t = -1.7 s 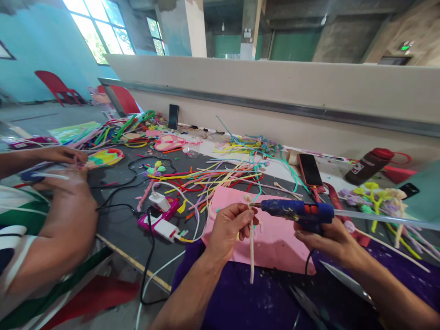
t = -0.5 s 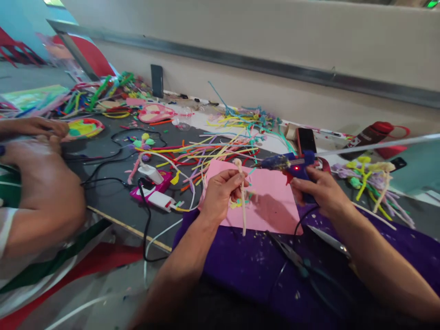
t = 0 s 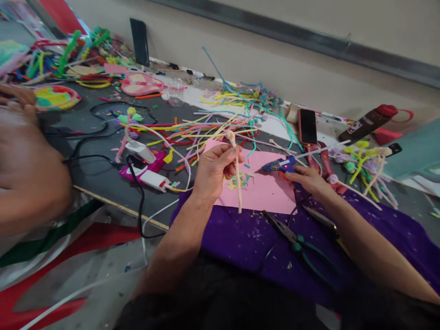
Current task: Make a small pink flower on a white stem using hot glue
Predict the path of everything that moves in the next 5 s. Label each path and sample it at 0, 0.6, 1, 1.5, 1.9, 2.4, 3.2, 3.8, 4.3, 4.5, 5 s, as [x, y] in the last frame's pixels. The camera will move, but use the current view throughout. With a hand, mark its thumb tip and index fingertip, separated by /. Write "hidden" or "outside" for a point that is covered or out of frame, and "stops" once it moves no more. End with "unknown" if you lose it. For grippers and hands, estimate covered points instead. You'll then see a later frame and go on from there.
white pipe cleaner flower stem: [238, 171] [242, 176] [242, 178] [246, 177] [250, 181] [251, 184] [247, 193] [240, 197] [237, 194] [236, 195] [235, 197]
small pink pipe cleaner petal: hidden hidden hidden [261, 163] [263, 160] [257, 161] [257, 165] [270, 154] [269, 161] [268, 163] [265, 168]
left hand: [238, 150]/[241, 152] [247, 156]/[249, 160] [249, 158]/[250, 161] [251, 158]/[251, 159] [255, 161]/[254, 164] [257, 163]/[254, 167] [256, 166]/[254, 172] [258, 170]/[256, 175] [261, 177]/[257, 184] [261, 177]/[258, 184] [258, 180]/[256, 185]
right hand: [286, 174]/[286, 178] [247, 189]/[243, 189] [250, 177]/[249, 179] [264, 162]/[260, 160] [267, 157]/[265, 158] [261, 161]/[260, 162] [262, 165]/[261, 169] [275, 156]/[273, 159] [275, 159]/[272, 160] [273, 161]/[272, 163] [271, 165]/[271, 169]

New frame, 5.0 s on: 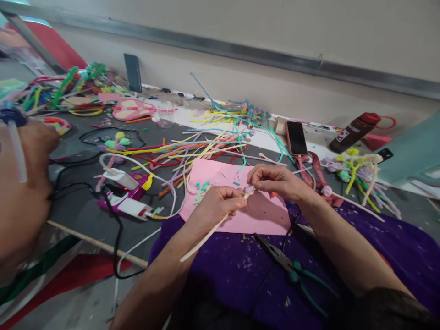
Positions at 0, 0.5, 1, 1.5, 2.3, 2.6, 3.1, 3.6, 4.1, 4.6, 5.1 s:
white pipe cleaner flower stem: [219, 225] [218, 228] [218, 228] [220, 222] [229, 216] [229, 216] [228, 216] [231, 204] [237, 210] [231, 202] [236, 209]
left hand: [245, 202]/[243, 208] [245, 204]/[242, 211] [245, 205]/[242, 212] [245, 198]/[245, 204] [249, 200]/[249, 206] [248, 200]/[250, 206] [248, 199]/[250, 205] [233, 182]/[238, 184] [240, 186]/[244, 189] [234, 182]/[237, 183] [240, 185]/[243, 188]
right hand: [256, 186]/[257, 190] [256, 189]/[257, 192] [255, 192]/[256, 195] [270, 163]/[262, 165] [264, 207]/[248, 182] [261, 201]/[248, 184] [260, 200]/[248, 185] [247, 183]/[243, 189] [231, 201]/[230, 215] [266, 174]/[256, 175] [280, 192]/[282, 189]

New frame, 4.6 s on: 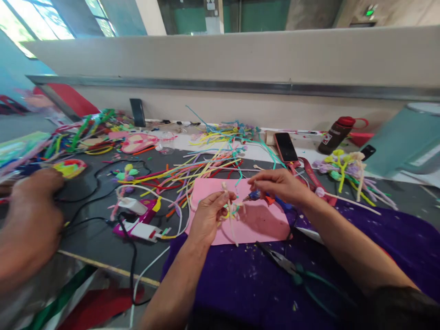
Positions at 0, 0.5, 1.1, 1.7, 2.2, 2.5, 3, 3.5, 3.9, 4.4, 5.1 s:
blue hot glue gun: [267, 195] [267, 195] [267, 195] [267, 195] [267, 195] [267, 195] [267, 194] [292, 175] [297, 190] [296, 199] [301, 194]
white pipe cleaner flower stem: [230, 214] [234, 219] [238, 213] [238, 214] [238, 215] [238, 216] [234, 224] [240, 220] [245, 219] [246, 220] [262, 240]
scissors with red and yellow handles: [316, 237] [316, 237] [339, 243] [332, 224] [353, 214] [344, 214] [348, 214] stops
right hand: [255, 185]/[248, 187] [276, 199]/[279, 196] [323, 248]/[320, 236] [322, 224]/[314, 218] [331, 211]/[323, 206] [317, 205]/[311, 199] [275, 203]/[277, 199] [299, 190]/[292, 188] [307, 208]/[299, 206] [306, 217]/[295, 219] [303, 213]/[295, 210]

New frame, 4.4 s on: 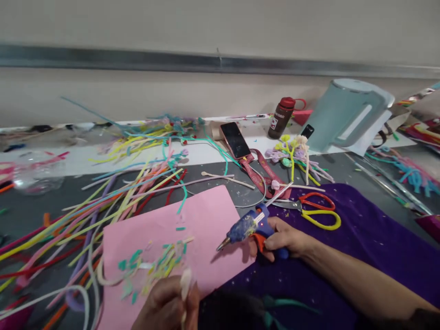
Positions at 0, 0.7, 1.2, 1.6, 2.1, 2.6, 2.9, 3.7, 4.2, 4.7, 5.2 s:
blue hot glue gun: [253, 225] [255, 215] [285, 233] [283, 237] [284, 243] [280, 243] [280, 241] stops
white pipe cleaner flower stem: [185, 304] outside [224, 314] [231, 318] [230, 314] [227, 315] [227, 315] stops
left hand: [185, 295]/[193, 304] [214, 284]/[220, 283] [223, 264]/[230, 262] [223, 259]/[231, 261] [227, 260]/[231, 267] [231, 261]/[232, 274] [232, 262]/[230, 274] stops
right hand: [266, 247]/[255, 248] [263, 240]/[254, 237] [283, 261]/[274, 263] [277, 265]/[274, 267] [280, 272]/[278, 277] [278, 272]/[286, 284] [277, 270]/[287, 283] stops

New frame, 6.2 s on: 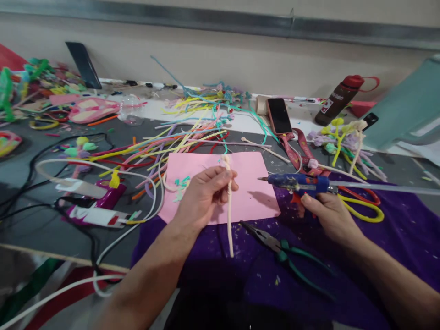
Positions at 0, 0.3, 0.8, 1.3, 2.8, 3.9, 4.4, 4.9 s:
blue hot glue gun: [301, 184] [273, 180] [258, 184] stops
white pipe cleaner flower stem: [230, 205] [206, 193] [197, 194] [208, 201] [210, 193] [196, 194] [190, 193] [192, 193]
left hand: [232, 174]/[233, 178] [206, 161]/[209, 163] [194, 161]/[199, 163] [210, 167]/[218, 172] [210, 163]/[214, 165] [193, 159]/[200, 162] [186, 159]/[195, 162] [189, 159]/[196, 162]
right hand: [298, 199]/[302, 216] [279, 187]/[281, 193] [266, 193]/[267, 189] [224, 202]/[224, 202] [239, 198]/[235, 195] [226, 184]/[222, 185] [233, 216]/[222, 213] [222, 193]/[217, 192]

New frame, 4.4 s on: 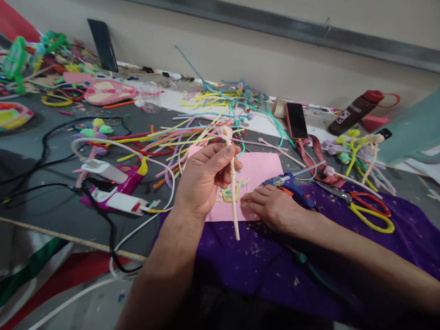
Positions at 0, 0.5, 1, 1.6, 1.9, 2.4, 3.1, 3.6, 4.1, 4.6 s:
white pipe cleaner flower stem: [233, 183] [234, 184] [235, 184] [237, 187] [238, 187] [247, 197] [261, 210] [262, 218] [261, 221] [260, 223]
small pink pipe cleaner petal: hidden hidden hidden hidden hidden [264, 179] [269, 181] [277, 186] [278, 189] [276, 185]
left hand: [236, 148]/[239, 153] [237, 149]/[240, 154] [238, 150]/[241, 154] [241, 152]/[246, 157] [243, 153]/[247, 158] [256, 162]/[257, 168] [274, 178]/[264, 185] [278, 182]/[269, 190] stops
right hand: [254, 212]/[242, 208] [245, 189]/[238, 187] [253, 192]/[251, 193] [239, 195]/[239, 196] [245, 190]/[243, 191] [269, 184]/[265, 180] [274, 184]/[272, 186] [284, 187]/[279, 186] [284, 184]/[277, 189] [284, 188]/[280, 188]

